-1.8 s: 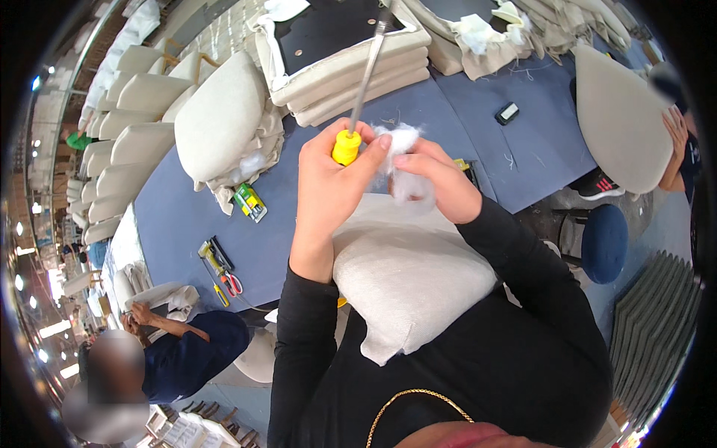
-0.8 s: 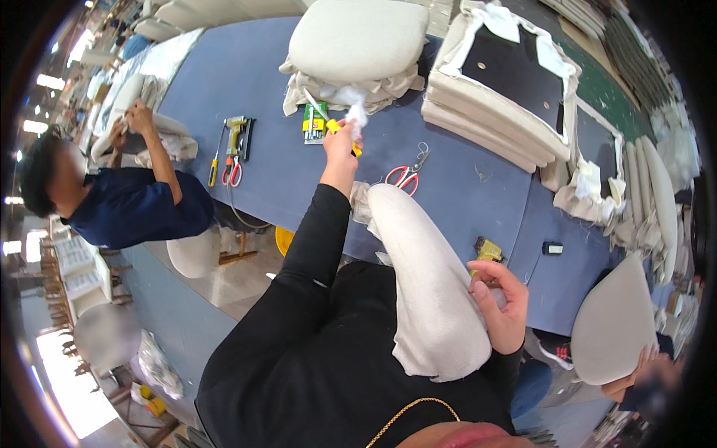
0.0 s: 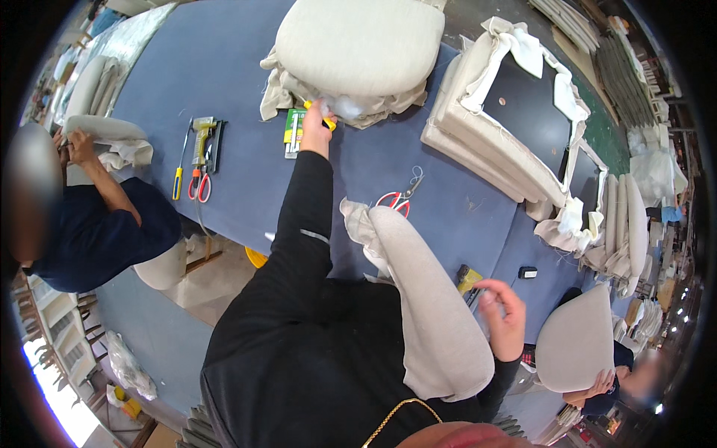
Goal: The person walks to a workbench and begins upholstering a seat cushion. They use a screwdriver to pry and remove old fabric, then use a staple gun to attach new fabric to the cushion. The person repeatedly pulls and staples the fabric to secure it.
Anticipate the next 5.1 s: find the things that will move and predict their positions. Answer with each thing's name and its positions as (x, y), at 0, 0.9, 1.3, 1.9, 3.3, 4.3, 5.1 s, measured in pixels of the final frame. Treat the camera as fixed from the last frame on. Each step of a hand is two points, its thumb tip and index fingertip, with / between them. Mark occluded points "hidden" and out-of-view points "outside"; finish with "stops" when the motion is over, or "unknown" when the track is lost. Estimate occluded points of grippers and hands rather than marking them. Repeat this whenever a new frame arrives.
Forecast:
beige fabric seat cushion: (431, 302) (504, 321) (507, 336) (495, 323) (489, 330) (491, 336) (500, 342)
yellow-handled screwdriver: (319, 115) (451, 246) (506, 313) (507, 356) (458, 318) (454, 325) (439, 335)
small tuft of white fiber stuffing: (326, 109) (481, 286) (498, 349) hidden hidden hidden hidden
left hand: (322, 99)/(325, 99) (478, 283)/(471, 265) (504, 337)/(527, 317) (490, 349)/(521, 339) (453, 325)/(453, 315) (442, 332)/(447, 321) (432, 340)/(436, 331)
right hand: (486, 295)/(479, 290) (553, 299)/(567, 288) (572, 298)/(561, 301) (570, 289)/(560, 292) (548, 329)/(554, 319) (549, 332)/(552, 322) (536, 370)/(546, 307)

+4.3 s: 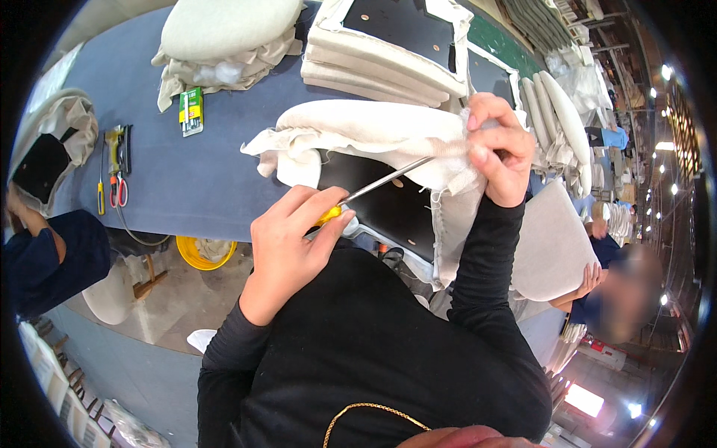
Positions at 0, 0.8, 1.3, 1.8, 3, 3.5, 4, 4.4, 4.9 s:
beige fabric seat cushion: (387, 179) (400, 179) (407, 194) (395, 166) (412, 188) (386, 231) (379, 231) (373, 227) (353, 229)
yellow-handled screwdriver: (350, 199) (335, 215) (315, 249) (328, 212) (329, 230) (300, 273) (304, 286) (295, 279) (279, 293)
left hand: (340, 213)/(338, 196) (330, 226)/(328, 210) (313, 258)/(312, 239) (325, 221)/(321, 206) (333, 236)/(333, 214) (319, 288)/(314, 255) (321, 296)/(310, 269) (311, 291)/(300, 263) (301, 303)/(289, 274)
right hand: (467, 157)/(463, 142) (475, 204)/(443, 125) (455, 256)/(434, 176) (462, 141)/(462, 131) (465, 262)/(436, 139) (420, 283)/(403, 205) (416, 276)/(396, 203) (418, 272)/(392, 198) (397, 276)/(363, 201)

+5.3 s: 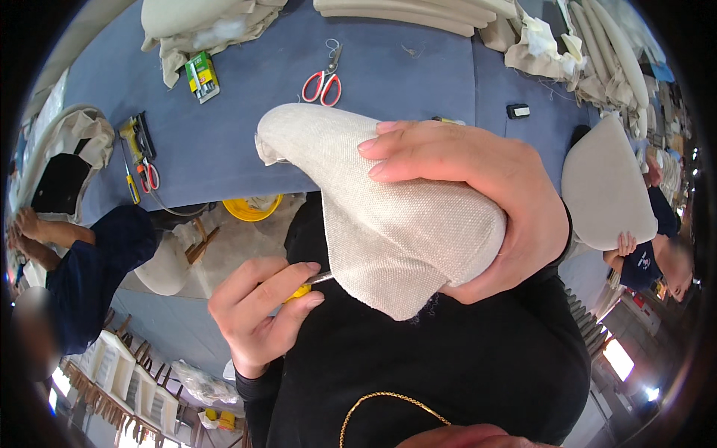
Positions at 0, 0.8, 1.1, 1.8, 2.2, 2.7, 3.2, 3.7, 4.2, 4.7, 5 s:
beige fabric seat cushion: (383, 207) (419, 209) (436, 212) (435, 205) (400, 254) (400, 254) (400, 190) (452, 125) (420, 112) (411, 109) (414, 116)
yellow-handled screwdriver: (301, 288) (417, 91) (444, 126) (427, 139) (330, 36) (297, 69) outside (364, 46) (400, 108) (390, 111) (384, 112)
wad of white fiber stuffing: hidden (539, 114) (524, 114) (512, 117) (506, 92) (443, 61) (508, 195) (542, 107) (556, 42) (560, 51) (560, 59)
left hand: (323, 296)/(305, 270) (431, 203)/(434, 75) (437, 257)/(472, 111) (421, 222)/(434, 131) (414, 128)/(383, 36) (339, 30)/(323, 59) outside (427, 60)/(418, 52) (400, 115)/(399, 96) (378, 123)/(379, 113) (376, 122)/(373, 115)
right hand: (435, 264)/(390, 176) (432, 188)/(450, 109) (434, 204)/(458, 143) (447, 219)/(464, 138) (493, 149)/outside (479, 54)/(459, 46) (445, 278)/(470, 199) (523, 28)/(529, 42) (498, 32)/(505, 21) (510, 44)/(507, 33) (514, 51)/(502, 39)

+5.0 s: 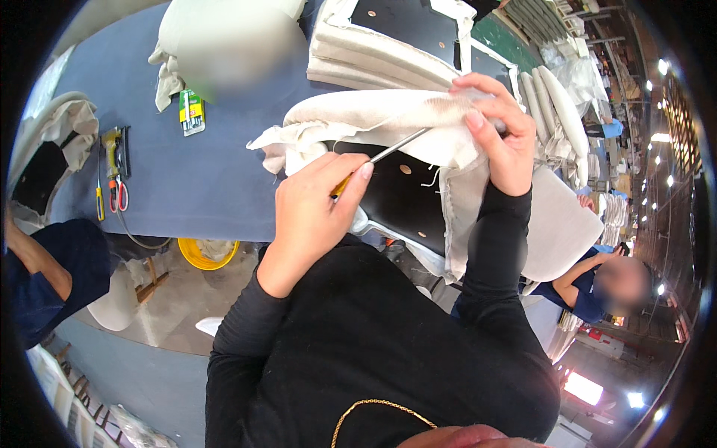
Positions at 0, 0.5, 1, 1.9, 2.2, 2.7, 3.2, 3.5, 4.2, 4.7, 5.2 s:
beige fabric seat cushion: (392, 168) (403, 176) (395, 236) (384, 244) (384, 242) (384, 235) (379, 236) (383, 232) (384, 239) (376, 238) (372, 235)
yellow-handled screwdriver: (367, 165) (352, 197) (358, 252) (354, 279) (347, 282) (336, 269) (344, 266) (359, 257) (348, 275) (344, 275) (333, 266)
wad of white fiber stuffing: (496, 125) hidden hidden hidden hidden (492, 217) (489, 215) (492, 217) (497, 237) (495, 234) (492, 222)
left hand: (362, 171)/(359, 167) (351, 198)/(350, 198) (355, 255)/(359, 244) (352, 280)/(351, 273) (350, 283)/(347, 279) (338, 272)/(336, 265) (347, 269)/(346, 261) (358, 259)/(355, 252) (349, 276)/(346, 270) (358, 272)/(353, 266) (346, 265)/(338, 261)
right hand: (466, 122)/(459, 114) (464, 182)/(459, 119) (452, 278)/(461, 209) (449, 286)/(451, 221) (448, 287)/(457, 227) (444, 281)/(485, 240) (444, 280)/(493, 244) (449, 277)/(496, 241) (441, 282)/(508, 209) (446, 287)/(488, 254) (441, 273)/(497, 198)

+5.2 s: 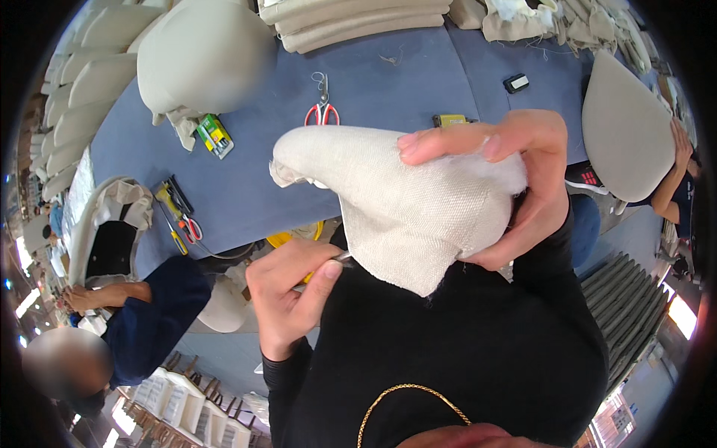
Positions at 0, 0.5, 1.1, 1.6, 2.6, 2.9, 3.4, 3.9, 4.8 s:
beige fabric seat cushion: (398, 199) (399, 200) (413, 200) (427, 202) (419, 183) (463, 140) (422, 215) stops
yellow-handled screwdriver: (327, 264) (320, 267) (315, 277) (295, 158) (457, 119) (517, 72) (406, 52) (357, 38) (313, 23)
wad of white fiber stuffing: (502, 171) (482, 154) (488, 145) (522, 176) (507, 158) (545, 107) (535, 70) (469, 45) (434, 59)
left hand: (340, 261)/(335, 256) (335, 262)/(332, 256) (317, 277)/(316, 271) (332, 179)/(313, 148) (446, 197)/(471, 90) (498, 190)/(508, 67) (481, 101)/(443, 34) (416, 42)/(405, 48) (355, 2)/(347, 19)
right hand: (456, 248)/(479, 142) (459, 243)/(447, 135) (453, 240)/(461, 176) (483, 261)/(502, 170) (437, 188)/(495, 127) (482, 149)/(533, 75) (522, 93)/(508, 16) (480, 25)/(434, 17) (435, 54)/(422, 65)

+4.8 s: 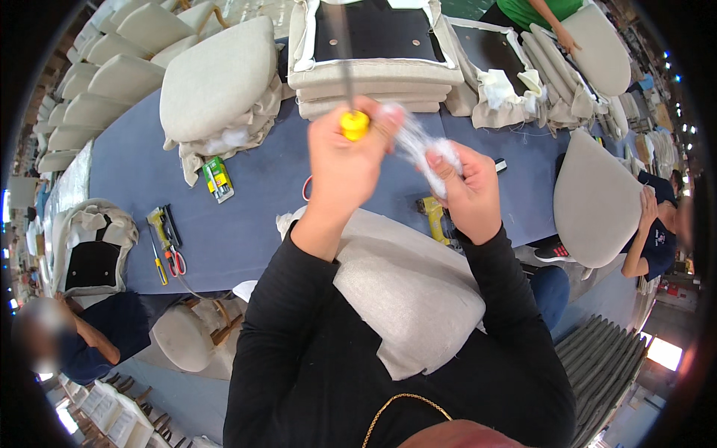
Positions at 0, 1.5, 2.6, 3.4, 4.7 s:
beige fabric seat cushion: (398, 289) (436, 212) (430, 216) (438, 231) (418, 258)
yellow-handled screwdriver: (353, 114) (446, 222) (429, 249) (410, 293) (391, 320)
left hand: (388, 105)/(378, 117) (465, 237)/(470, 206) (414, 266)/(422, 245) (398, 306)/(409, 286) (387, 333)/(400, 305)
right hand: (435, 153)/(424, 160) (504, 181)/(512, 177) (508, 212)/(511, 197) (524, 300)/(517, 227) (482, 317)/(499, 276)

